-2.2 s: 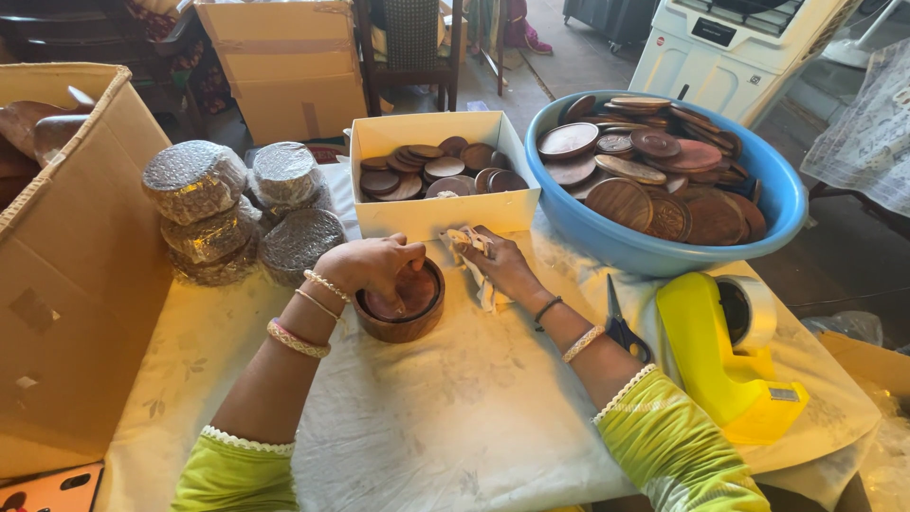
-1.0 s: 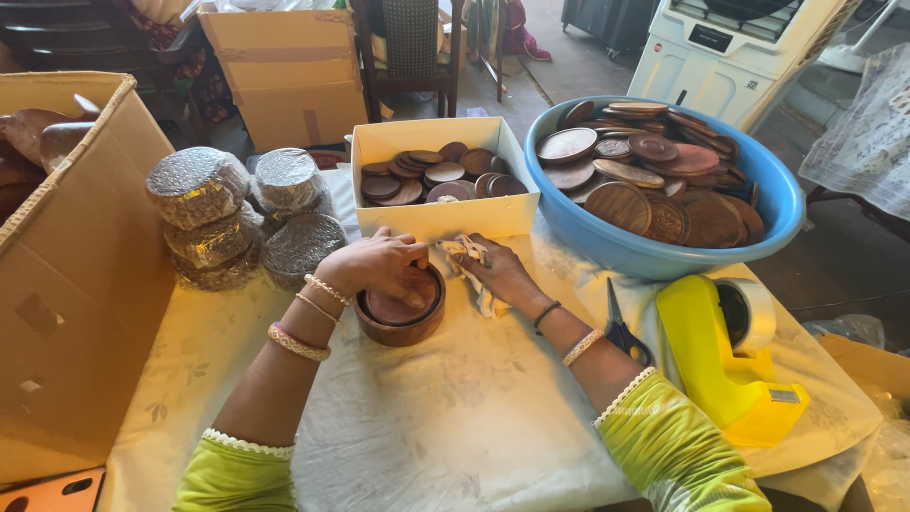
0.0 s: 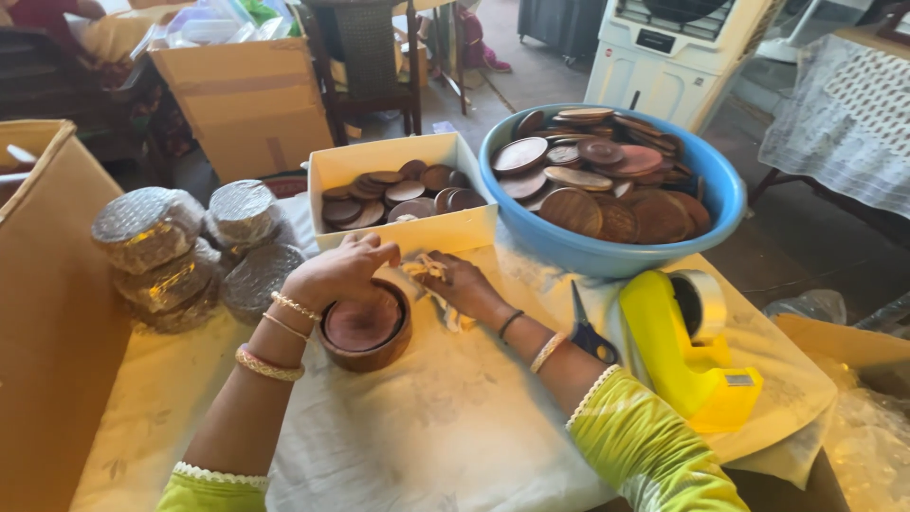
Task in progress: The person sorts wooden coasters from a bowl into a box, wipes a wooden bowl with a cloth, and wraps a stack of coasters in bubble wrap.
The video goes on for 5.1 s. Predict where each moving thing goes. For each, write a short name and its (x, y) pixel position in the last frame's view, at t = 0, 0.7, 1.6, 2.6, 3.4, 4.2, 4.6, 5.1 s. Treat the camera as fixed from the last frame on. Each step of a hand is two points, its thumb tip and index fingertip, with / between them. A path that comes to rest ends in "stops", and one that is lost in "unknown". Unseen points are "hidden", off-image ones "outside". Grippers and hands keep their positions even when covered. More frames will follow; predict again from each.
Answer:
beige wiping cloth: (432, 282) (449, 319) (470, 236) (448, 275) (455, 270) (457, 284) (470, 249) (485, 245)
round wooden coaster: (519, 154) (526, 143) (457, 227) (418, 244) (373, 309) (379, 308) (369, 297) (369, 297)
left hand: (389, 308)/(395, 268) (533, 158)/(522, 149) (457, 222)/(460, 194) (419, 227)/(417, 212) (369, 290)/(368, 269) (372, 331)/(378, 274) (343, 277)/(343, 262) (421, 343)/(426, 336)
right hand: (419, 280)/(425, 259) (426, 283)/(426, 270) (475, 232)/(467, 194) (459, 227)/(448, 220) (453, 227)/(444, 234) (443, 268)/(445, 248) (460, 244)/(462, 222) (493, 252)/(492, 245)

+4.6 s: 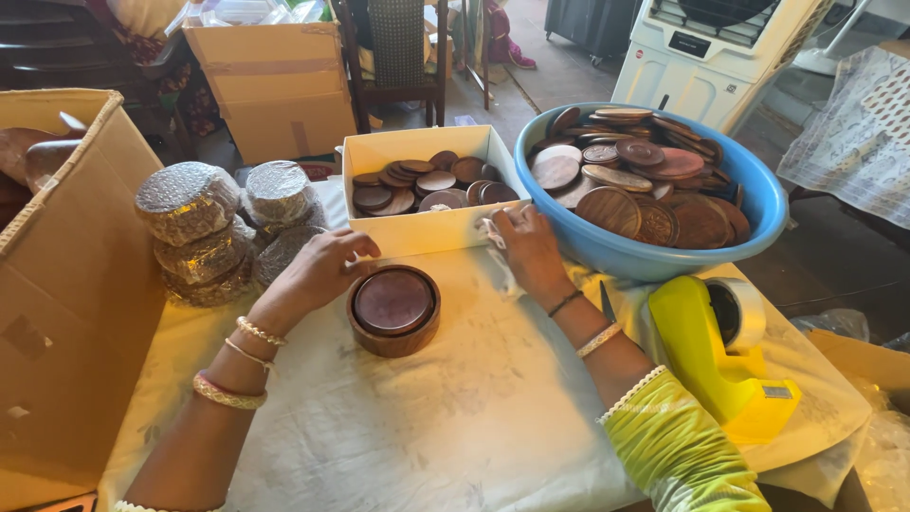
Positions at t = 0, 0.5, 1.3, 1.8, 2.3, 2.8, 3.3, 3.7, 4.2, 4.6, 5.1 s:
beige wiping cloth: (498, 249) (511, 246) (561, 267) stops
clear bubble wrap sheet: hidden hidden hidden hidden hidden outside outside outside outside (642, 406) (538, 344)
left hand: (374, 269)/(375, 254) (450, 341)/(456, 334) (511, 425)/(524, 410) (511, 417)/(532, 405) outside/(685, 504) outside outside outside outside (644, 387)/(665, 367) (527, 307)/(532, 281)
right hand: (491, 244)/(494, 221) (518, 253)/(518, 246) (559, 298)/(560, 279) outside outside outside outside outside outside outside outside

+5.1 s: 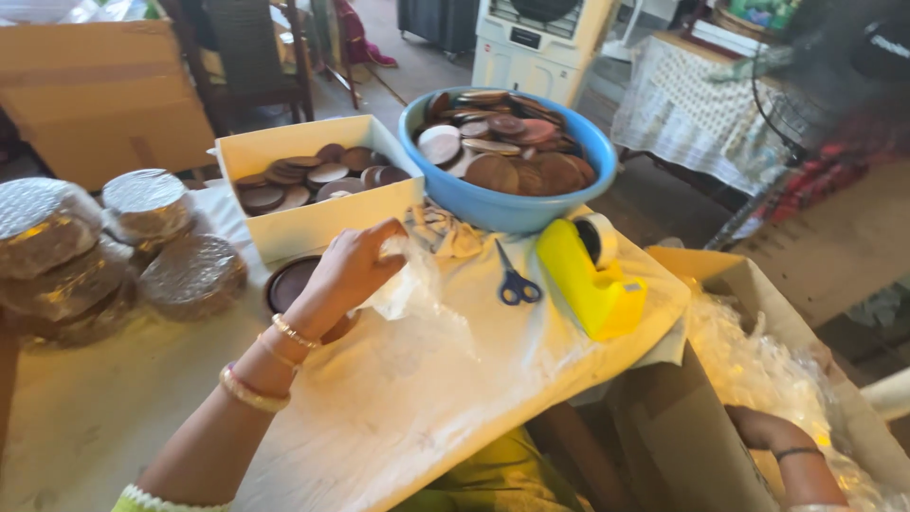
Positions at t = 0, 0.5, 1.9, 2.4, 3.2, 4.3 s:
clear bubble wrap sheet: (417, 292) (404, 274) (323, 230) (342, 243) (393, 205) (395, 236)
left hand: (402, 261)/(403, 238) (383, 241)/(387, 219) (283, 185)/(280, 185) (333, 211)/(326, 179) (345, 226)/(336, 198) (346, 219)/(339, 206)
right hand: (713, 428)/(701, 419) (610, 351)/(609, 311) (373, 160)/(372, 169) (349, 184)/(346, 186) (419, 126)/(420, 143) (380, 159)/(386, 160)

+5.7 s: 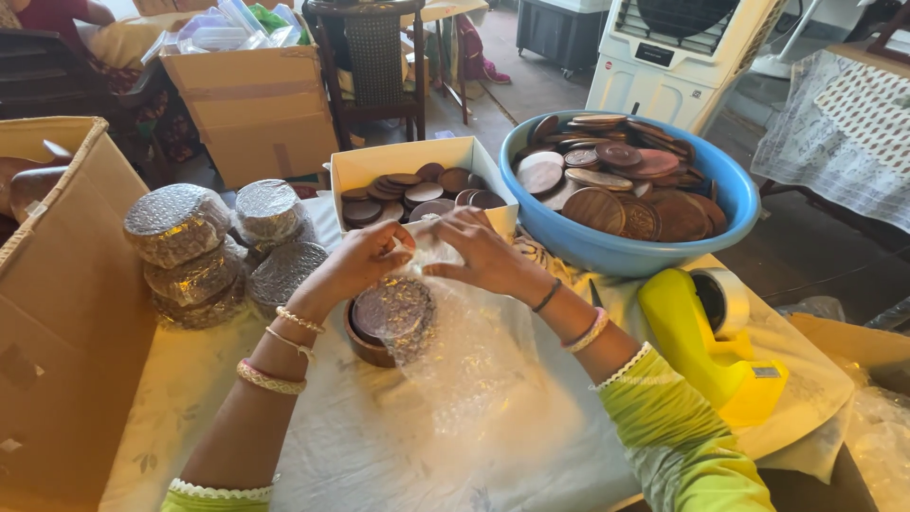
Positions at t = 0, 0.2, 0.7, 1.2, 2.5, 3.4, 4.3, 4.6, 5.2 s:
clear bubble wrap sheet: (458, 334) (447, 335) (429, 329) (429, 329) (406, 303) (419, 309) (426, 297) (427, 299) (434, 300)
left hand: (409, 262)/(407, 248) (402, 276)/(402, 251) (354, 268)/(364, 273) (399, 255)/(393, 226) (357, 214)/(346, 218) (428, 255)/(433, 243) (371, 207)/(381, 210) (362, 208)/(372, 209) (394, 240)/(381, 195)
right hand: (430, 265)/(427, 238) (445, 244)/(453, 237) (446, 236)/(458, 238) (441, 235)/(451, 238) (459, 249)/(457, 225) (444, 224)/(445, 235) (456, 219)/(452, 231) (456, 218)/(451, 231) (447, 233)/(452, 213)

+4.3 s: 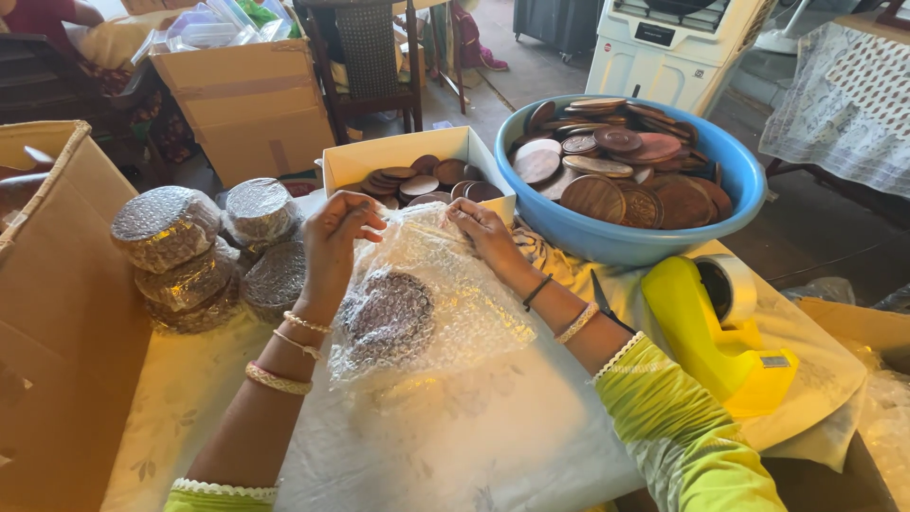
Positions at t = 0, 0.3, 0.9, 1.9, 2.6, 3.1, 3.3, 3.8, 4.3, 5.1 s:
clear bubble wrap sheet: (424, 294) (424, 296) (432, 297) (430, 326) (430, 320) (431, 321) (431, 320) (431, 319) (430, 321) (432, 294)
left hand: (364, 204)/(374, 207) (354, 206)/(365, 206) (388, 237)/(374, 191) (410, 268)/(424, 213) (399, 257)/(415, 223) (400, 260)/(416, 226) (398, 260)/(415, 227) (397, 257)/(414, 223) (400, 259)/(416, 227) (389, 234)/(386, 226)
right hand: (451, 214)/(448, 225) (452, 212)/(447, 226) (442, 228)/(448, 207) (469, 190)/(471, 186) (478, 203)/(473, 190) (477, 196)/(477, 194) (481, 200)/(477, 196) (481, 203)/(472, 186) (468, 221)/(466, 203) (449, 229)/(452, 229)

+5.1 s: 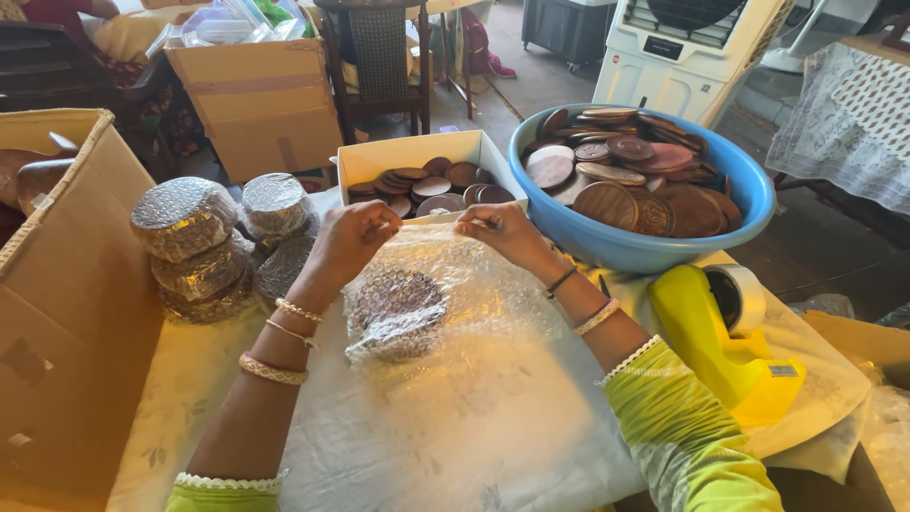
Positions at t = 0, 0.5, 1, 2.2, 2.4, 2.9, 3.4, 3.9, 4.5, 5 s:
left hand: (398, 232)/(397, 223) (419, 232)/(416, 223) (416, 227)/(409, 220) (449, 259)/(439, 225) (443, 242)/(437, 230) (431, 229)/(426, 223) (420, 232)/(416, 229) (434, 236)/(423, 209) (434, 246)/(436, 222) (398, 223)/(402, 214)
right hand: (458, 229)/(460, 229) (442, 232)/(443, 230) (439, 229)/(444, 221) (444, 229)/(445, 226) (454, 217)/(445, 216) (436, 239)/(445, 209) (432, 247)/(441, 234) (438, 234)/(438, 225) (455, 219)/(455, 222) (445, 233)/(450, 234)

